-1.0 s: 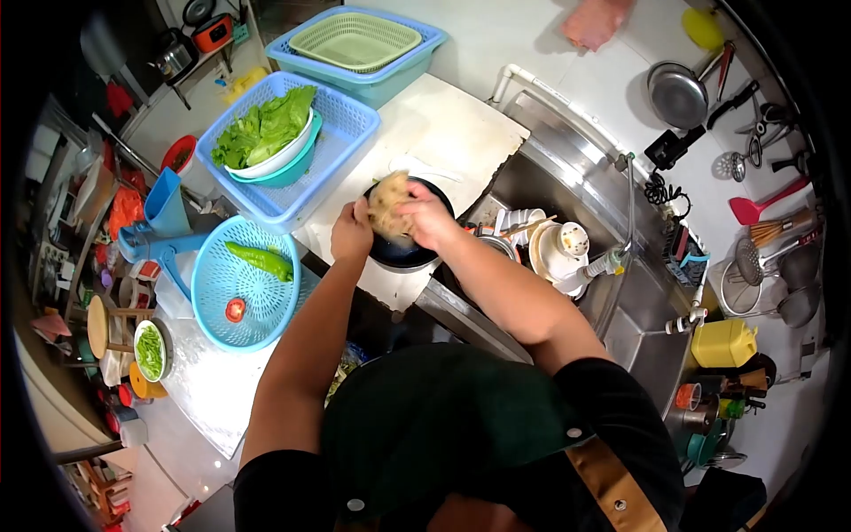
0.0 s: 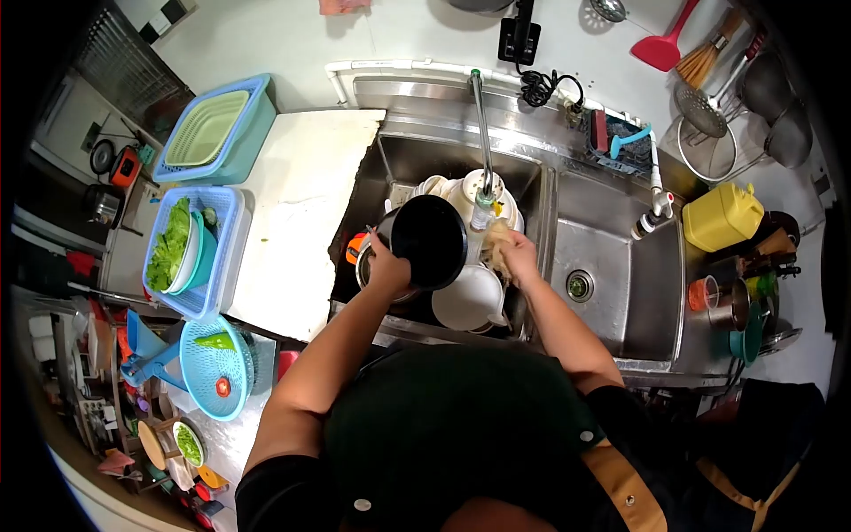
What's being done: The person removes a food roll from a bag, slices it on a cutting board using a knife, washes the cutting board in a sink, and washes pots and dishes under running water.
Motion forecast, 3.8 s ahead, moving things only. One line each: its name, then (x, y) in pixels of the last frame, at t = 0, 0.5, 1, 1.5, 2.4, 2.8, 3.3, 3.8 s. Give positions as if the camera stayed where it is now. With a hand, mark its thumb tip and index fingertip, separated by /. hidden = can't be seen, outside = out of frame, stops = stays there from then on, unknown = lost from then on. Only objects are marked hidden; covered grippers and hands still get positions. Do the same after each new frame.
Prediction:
black inner cooker pot: (425, 242) (428, 230) (425, 231) (409, 219) (368, 162) (382, 187) (387, 200) (432, 234)
beige dishcloth: (496, 247) (504, 272) (453, 233) (483, 272) (465, 243) (482, 255) (494, 251) (634, 127)
left hand: (398, 263)/(369, 233) (414, 253)/(385, 211) (419, 265)/(396, 217) (395, 251)/(371, 206) (359, 211)/(337, 181) (372, 229)/(370, 212) (380, 239)/(378, 223) (406, 265)/(392, 231)
right hand: (497, 244)/(495, 236) (504, 277)/(505, 262) (453, 250)/(452, 234) (486, 281)/(482, 266) (472, 231)/(471, 226) (489, 260)/(494, 252) (498, 251)/(505, 246) (632, 139)/(648, 135)

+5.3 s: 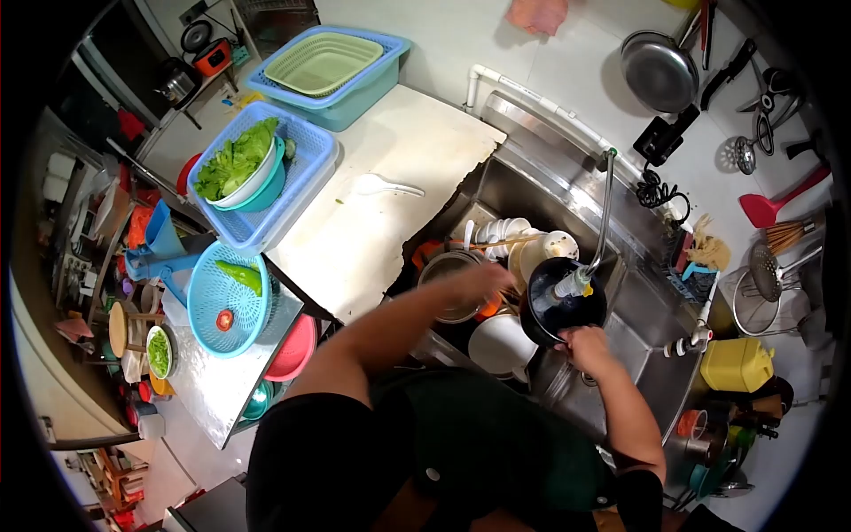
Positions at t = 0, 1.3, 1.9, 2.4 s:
black inner cooker pot: (562, 302) (585, 341) (599, 379) (596, 371)
white plastic rice paddle: (384, 186) (526, 328) (530, 280) (520, 292)
left hand: (488, 283)/(491, 273) (535, 315)/(535, 308) (537, 295)/(536, 284) (528, 302)/(530, 299)
right hand: (559, 348)/(561, 342) (572, 377)/(576, 359) (588, 397)/(601, 386) (613, 377)/(613, 378)

